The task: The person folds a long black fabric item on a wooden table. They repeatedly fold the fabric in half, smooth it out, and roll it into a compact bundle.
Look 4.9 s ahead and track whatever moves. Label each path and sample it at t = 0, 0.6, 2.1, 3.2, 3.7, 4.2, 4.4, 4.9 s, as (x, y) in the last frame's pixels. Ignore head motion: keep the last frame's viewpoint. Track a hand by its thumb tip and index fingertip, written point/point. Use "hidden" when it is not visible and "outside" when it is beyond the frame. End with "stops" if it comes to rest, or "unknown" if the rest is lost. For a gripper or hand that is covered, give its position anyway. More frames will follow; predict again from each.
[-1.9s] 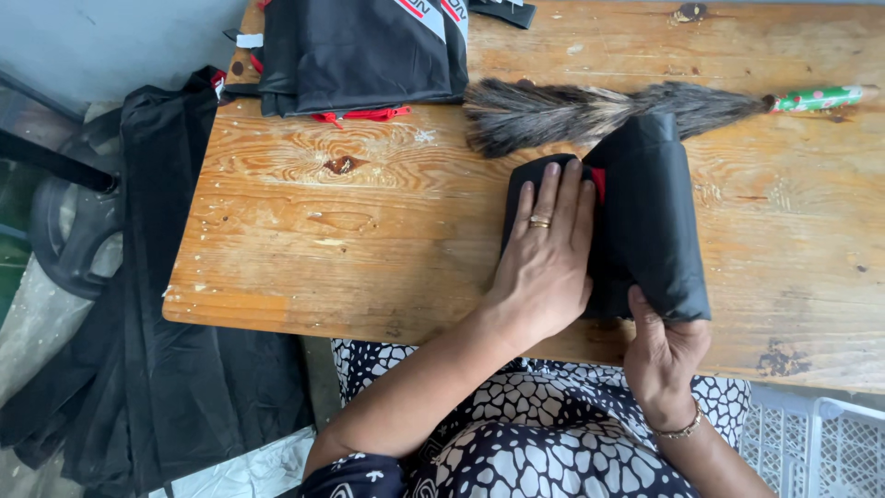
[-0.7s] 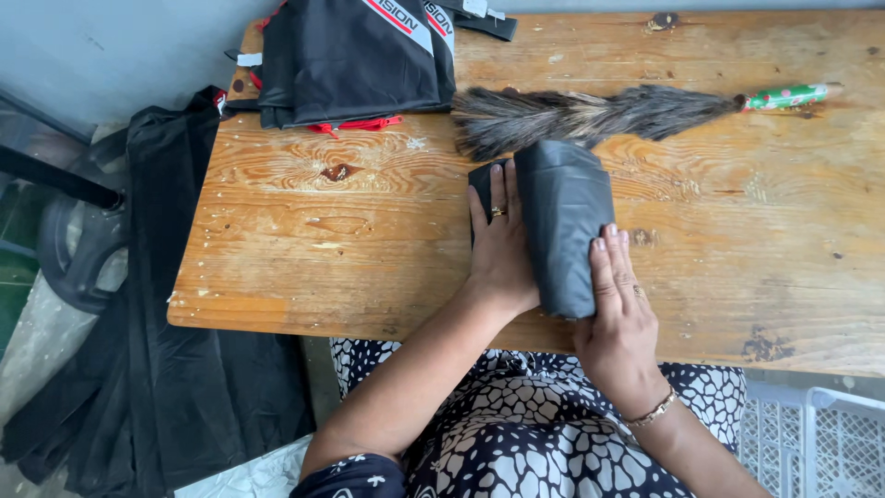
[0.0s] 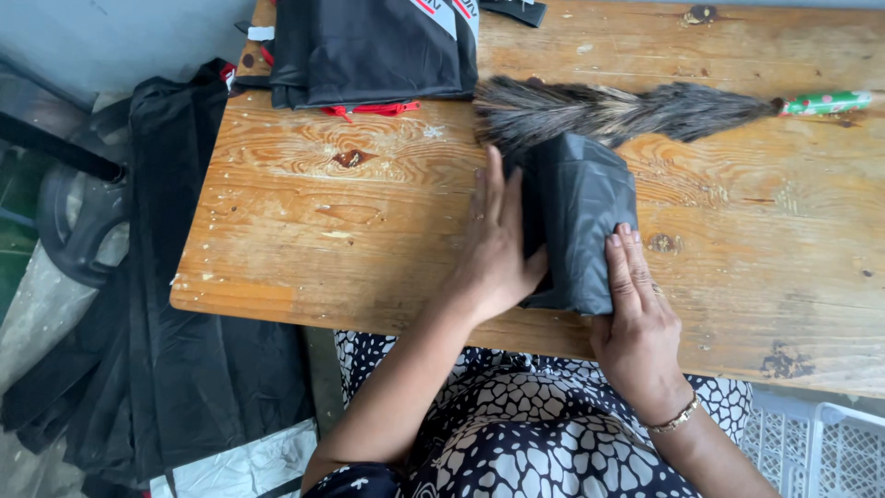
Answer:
folded black fabric bundle: (573, 224) (572, 225) (653, 251) (634, 248) (616, 243) (590, 245) (615, 257) (634, 255)
left hand: (544, 257)/(520, 173) (557, 273)/(528, 183) (606, 316)/(587, 220) (593, 303)/(565, 227) (551, 286)/(574, 204) (555, 288)/(556, 195) (585, 294)/(587, 198) (559, 303)/(517, 163)
right hand: (609, 305)/(610, 236) (574, 302)/(543, 256) (587, 331)/(636, 254) (570, 306)/(632, 267) (629, 278)/(707, 188) (579, 293)/(630, 211) (591, 308)/(630, 250) (700, 270)/(679, 233)

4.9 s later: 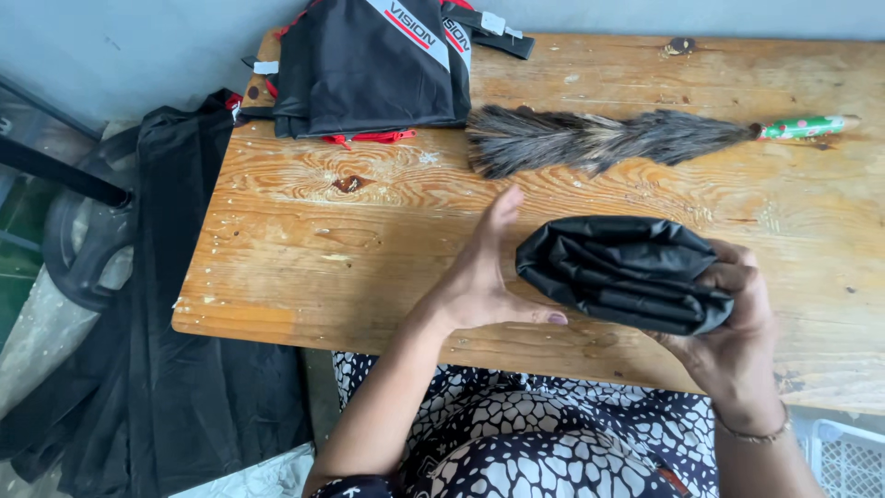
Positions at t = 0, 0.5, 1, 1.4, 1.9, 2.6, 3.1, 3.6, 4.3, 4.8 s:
folded black fabric bundle: (625, 274) (617, 291) (621, 295) (619, 285) (627, 276) (607, 241) (594, 245) (579, 272) (569, 271) (564, 272)
left hand: (553, 322)/(510, 188) (576, 336)/(571, 257) (587, 350)/(561, 284) (569, 342)/(554, 280) (601, 322)/(559, 278) (583, 274)/(578, 208) (540, 217)/(490, 185) (588, 220)/(586, 199) (571, 221)/(554, 219) (544, 210)/(526, 211)
right hand: (689, 288)/(667, 253) (621, 343)/(666, 247) (625, 338)/(665, 253) (617, 329)/(658, 247) (681, 252)/(665, 239) (653, 214)/(608, 219) (613, 231)/(607, 227) (594, 237)/(603, 193) (559, 262)/(590, 200) (559, 269)/(581, 206)

